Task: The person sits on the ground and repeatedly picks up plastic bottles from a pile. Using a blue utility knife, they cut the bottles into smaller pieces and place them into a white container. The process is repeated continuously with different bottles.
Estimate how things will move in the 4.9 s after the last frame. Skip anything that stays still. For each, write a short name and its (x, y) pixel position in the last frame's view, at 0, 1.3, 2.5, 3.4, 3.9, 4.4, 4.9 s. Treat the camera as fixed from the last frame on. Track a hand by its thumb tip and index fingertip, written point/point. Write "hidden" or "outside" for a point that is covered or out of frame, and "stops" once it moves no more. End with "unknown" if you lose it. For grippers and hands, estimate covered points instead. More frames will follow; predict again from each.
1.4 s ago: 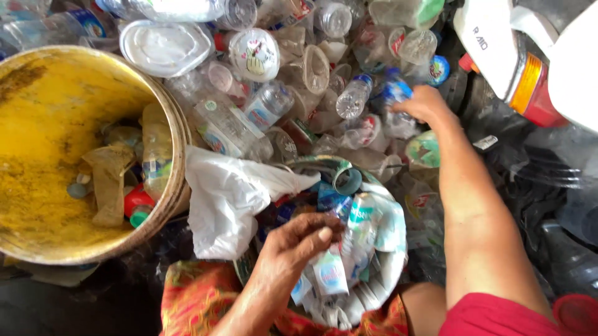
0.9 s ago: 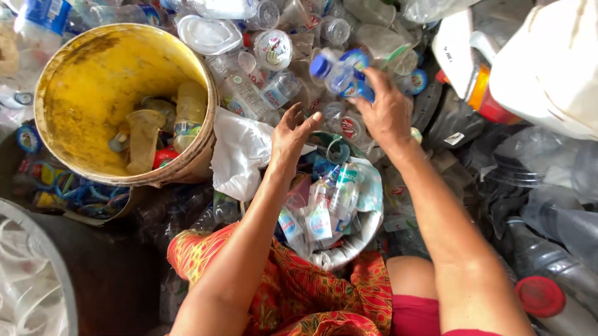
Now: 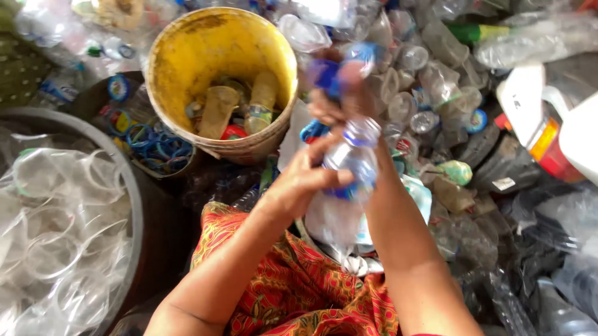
blue utility knife: (360, 58) (395, 175) (500, 320) outside (465, 102) (424, 144) (489, 164)
small clear bottle with blue label: (348, 177) (354, 162) (462, 279) hidden hidden hidden hidden
small clear bottle with blue label: hidden hidden hidden hidden hidden (437, 127) (459, 129)
left hand: (355, 184)/(360, 139) (368, 120)/(361, 129) (467, 284)/(463, 265) outside/(376, 322) (501, 300)/(506, 301) outside/(451, 327) (438, 269)/(427, 258)
right hand: (352, 71)/(319, 57) (376, 168)/(385, 164) (466, 318)/(481, 298) outside (468, 111)/(466, 102) (413, 144)/(427, 134) (469, 148)/(473, 146)

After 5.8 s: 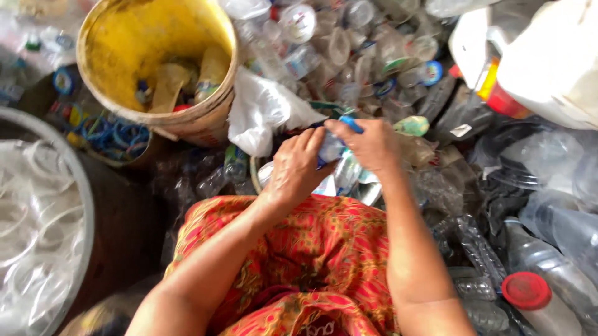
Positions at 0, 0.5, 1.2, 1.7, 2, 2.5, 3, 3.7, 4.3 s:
blue utility knife: (350, 124) (411, 128) (418, 221) (477, 233) (379, 142) (340, 125) (360, 137) (348, 155) (486, 302)
small clear bottle with blue label: (322, 152) (341, 199) (324, 130) (339, 142) (351, 133) (318, 120) (328, 127) (303, 103) (461, 266)
left hand: (333, 166)/(326, 128) (347, 178)/(368, 174) (326, 101)/(316, 90) (338, 114)/(340, 93) (363, 108)/(353, 89) (330, 87)/(320, 90) (342, 91)/(332, 93) (279, 63)/(287, 64) (443, 250)/(444, 233)
right hand: (331, 123)/(354, 147) (393, 147)/(374, 129) (400, 232)/(409, 225) (467, 243)/(487, 234) (340, 153)/(367, 114) (335, 129)/(341, 127) (340, 132)/(349, 125) (337, 160)/(334, 149) (478, 284)/(483, 269)

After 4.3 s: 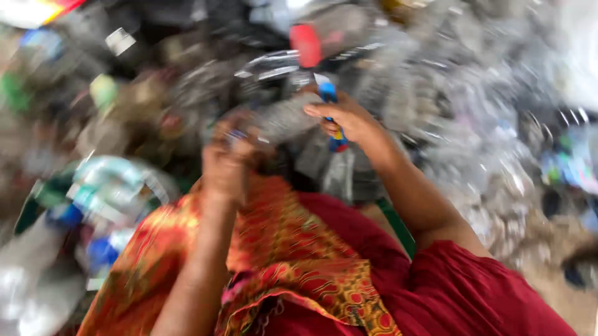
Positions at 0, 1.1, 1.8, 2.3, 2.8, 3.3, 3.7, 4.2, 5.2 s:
blue utility knife: (330, 110) (49, 77) (44, 64) (69, 99) (115, 185) outside (55, 189) (75, 176) (177, 132)
small clear bottle with blue label: hidden hidden (23, 101) (55, 186) (186, 276) (114, 193) (38, 199) (52, 201) (124, 153)
left hand: (253, 133)/(243, 119) (131, 204)/(142, 192) (88, 208)/(108, 192) (80, 163)/(43, 167) (198, 250)/(198, 209) (83, 178)/(86, 162) outside outside/(1, 184) (21, 159)/(74, 129)
right hand: (310, 108)/(305, 92) (58, 87)/(54, 78) (44, 93)/(27, 81) (40, 125)/(85, 128) (116, 241)/(140, 215) outside (54, 198)/(68, 184) (54, 191)/(56, 178) (177, 183)/(143, 135)

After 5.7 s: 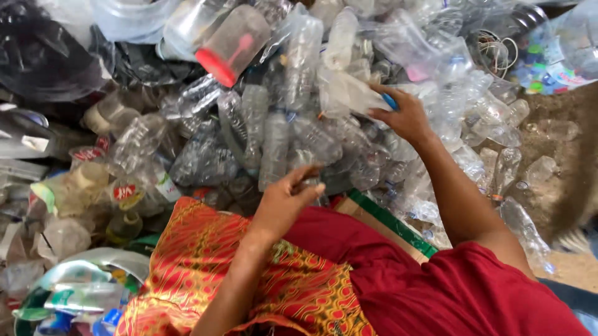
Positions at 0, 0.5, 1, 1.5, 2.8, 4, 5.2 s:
blue utility knife: (389, 101) (324, 97) outside outside outside outside outside
left hand: (325, 188)/(320, 168) (210, 195)/(212, 180) outside/(16, 304) outside outside outside outside
right hand: (365, 116)/(370, 89) (324, 106)/(337, 111) outside outside outside outside outside

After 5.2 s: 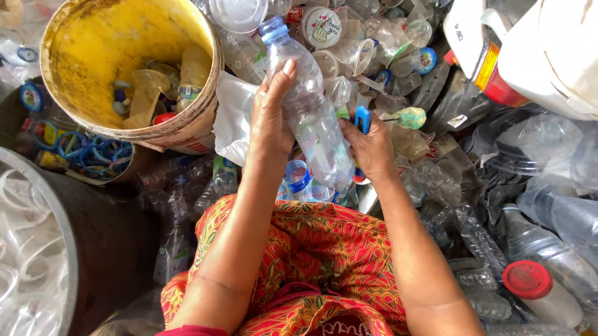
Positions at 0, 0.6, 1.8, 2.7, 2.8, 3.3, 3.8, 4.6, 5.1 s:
blue utility knife: (362, 125) (352, 141) (537, 319) (297, 53) (307, 58) (404, 106) (440, 169) (348, 152) (341, 147)
clear bottle with pale blue neck: (308, 107) (295, 102) hidden hidden hidden hidden hidden hidden hidden
small clear bottle with blue label: hidden hidden hidden hidden (310, 64) (346, 135) (353, 262) (305, 149) (324, 144)
left hand: (289, 75)/(293, 62) (281, 80)/(279, 65) (446, 267)/(450, 254) (308, 151)/(319, 149) (317, 154)/(327, 152) (363, 156)/(341, 120) (356, 280)/(376, 233) (303, 119)/(302, 103) (333, 117)/(326, 106)
right hand: (341, 125)/(344, 126) (340, 146)/(349, 159) (520, 305)/(525, 294) (305, 69)/(303, 58) (323, 85)/(330, 71) (373, 101)/(388, 114) (431, 237)/(396, 198) (319, 174)/(322, 144) (337, 152)/(341, 147)

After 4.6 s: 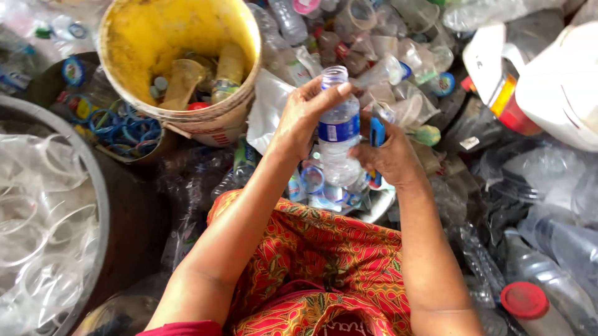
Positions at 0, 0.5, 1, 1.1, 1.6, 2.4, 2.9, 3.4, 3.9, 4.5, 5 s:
blue utility knife: (377, 136) (367, 133) (362, 142) (391, 138) (374, 139) (160, 250) outside (77, 306) (501, 296) (474, 237) (277, 12)
small clear bottle with blue label: (338, 126) (353, 127) (347, 116) (351, 118) (358, 123) (53, 289) outside (77, 328) (465, 264) hidden hidden
large clear bottle with white label: outside outside outside outside outside outside outside outside outside outside (248, 3)
left hand: (347, 93)/(344, 81) (367, 102)/(360, 92) (350, 86)/(347, 86) (352, 85)/(352, 86) (344, 74)/(363, 80) outside outside outside/(67, 325) (322, 235)/(341, 214) (380, 205)/(381, 194) (302, 138)/(314, 134)
right hand: (346, 153)/(352, 126) (363, 137)/(367, 134) (357, 147)/(363, 145) (369, 134)/(378, 130) (364, 156)/(364, 158) (126, 245)/(90, 213) outside outside/(47, 308) (455, 275)/(502, 263) (461, 237)/(466, 237) (280, 35)/outside

